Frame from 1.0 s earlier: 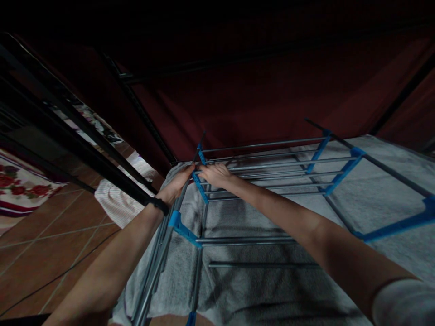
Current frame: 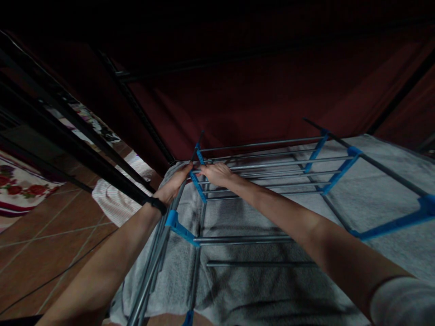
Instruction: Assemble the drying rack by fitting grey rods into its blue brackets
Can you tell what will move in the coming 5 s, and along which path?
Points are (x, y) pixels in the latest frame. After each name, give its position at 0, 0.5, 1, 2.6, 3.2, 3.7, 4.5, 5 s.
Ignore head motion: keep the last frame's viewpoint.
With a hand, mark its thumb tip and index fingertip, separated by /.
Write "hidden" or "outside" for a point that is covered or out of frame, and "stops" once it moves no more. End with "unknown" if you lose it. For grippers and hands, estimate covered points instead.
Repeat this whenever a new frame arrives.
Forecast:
grey metal rod: (273, 264) (273, 264) (273, 264) (273, 264) (273, 264) (273, 264) (288, 253) (292, 244)
left hand: (196, 163)/(200, 165) (196, 163)/(199, 165) (195, 163)/(198, 164) (197, 161)/(197, 160) (197, 162)/(196, 164) (202, 163)/(198, 157) (305, 222)/(311, 217) (244, 315)/(257, 293)
right hand: (199, 174)/(202, 172) (198, 174)/(203, 172) (215, 177)/(205, 172) (333, 165)/(333, 163) (331, 176)/(333, 168) (322, 249)/(309, 233) (317, 260)/(302, 248) (318, 251)/(308, 241)

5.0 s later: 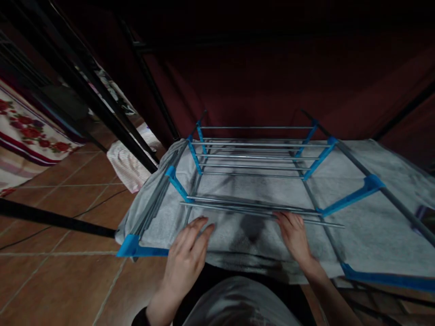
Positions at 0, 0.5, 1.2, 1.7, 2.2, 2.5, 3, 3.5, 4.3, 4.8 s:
grey metal rod: (258, 214) (256, 201) (268, 186) (272, 177) (282, 175) (302, 170) (271, 189) (259, 220) (275, 216) (275, 216)
left hand: (202, 238)/(214, 228) (145, 195)/(144, 185) (202, 169)/(201, 159) (270, 174)/(272, 166) (268, 183)/(272, 180) (269, 181)/(270, 181) (260, 198)/(267, 199) (250, 226)/(260, 229) (270, 205)/(271, 203) (278, 201)/(280, 201)
right hand: (277, 222)/(272, 214) (275, 209)/(270, 202) (275, 194)/(270, 188) (276, 183)/(271, 178) (277, 184)/(272, 179) (316, 194)/(307, 182) (313, 226)/(304, 216) (303, 238)/(293, 234) (321, 219)/(323, 209) (322, 215)/(319, 210)

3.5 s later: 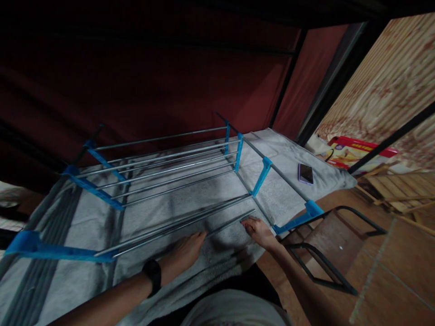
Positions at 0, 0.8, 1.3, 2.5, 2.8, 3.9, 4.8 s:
grey metal rod: (184, 221) (187, 220) (188, 219) (190, 215) stops
left hand: (199, 243)/(211, 239) (213, 211)/(215, 207) (220, 203)/(222, 202) (257, 189)/(255, 185) (258, 190)/(254, 187) (256, 190)/(254, 193) (256, 191)/(255, 192)
right hand: (247, 225)/(240, 225) (255, 202)/(254, 192) (254, 198)/(252, 195) (255, 190)/(253, 187) (255, 191)/(253, 189) stops

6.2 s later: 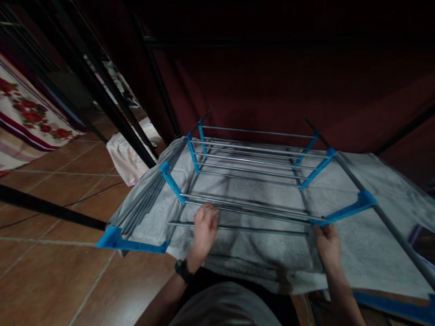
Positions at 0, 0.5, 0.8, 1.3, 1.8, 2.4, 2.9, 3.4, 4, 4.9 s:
grey metal rod: (238, 228) (238, 228) (238, 228) (238, 228) (236, 227) (243, 224) (243, 224) (239, 228) (241, 229) (252, 210)
left hand: (215, 216)/(218, 210) (183, 200)/(179, 193) (180, 197)/(182, 195) (179, 196)/(181, 196) (188, 209)/(188, 206) (227, 209)/(231, 205) (232, 211)/(233, 206) (225, 230)/(235, 227) (229, 232)/(238, 228) (251, 216)/(254, 206)
right hand: (315, 225)/(317, 222) (316, 225)/(318, 224) (316, 225)/(318, 226) (318, 225)/(319, 229) (308, 238)/(315, 229) (315, 234)/(315, 222) (311, 237)/(316, 224) (312, 238)/(316, 224) (312, 238)/(315, 225) (356, 211)/(363, 199)

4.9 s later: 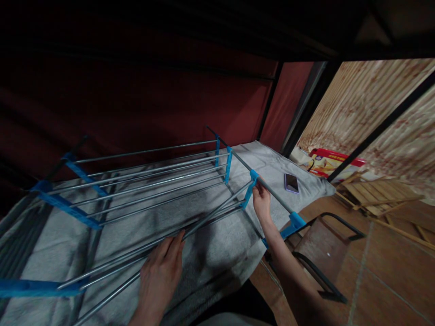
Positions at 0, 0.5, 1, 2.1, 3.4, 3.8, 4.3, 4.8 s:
drying rack frame with blue brackets: (175, 206) (175, 206) (175, 206) (175, 206) (173, 205) (156, 215) (156, 215) (168, 211)
grey metal rod: (182, 237) (179, 234) (179, 232) (177, 230) (164, 229) (182, 218) (184, 209) (189, 207)
left hand: (182, 246)/(184, 232) (178, 243)/(181, 228) (178, 240)/(181, 227) (176, 237)/(181, 224) (168, 230)/(179, 216) (170, 232)/(181, 212) (146, 230)/(155, 207) outside
right hand: (254, 188)/(255, 177) (254, 187)/(254, 178) (253, 187)/(253, 178) (253, 188)/(253, 179) (252, 192)/(256, 180) (225, 219)/(217, 208) (190, 214)/(181, 211) (189, 213)/(179, 209)

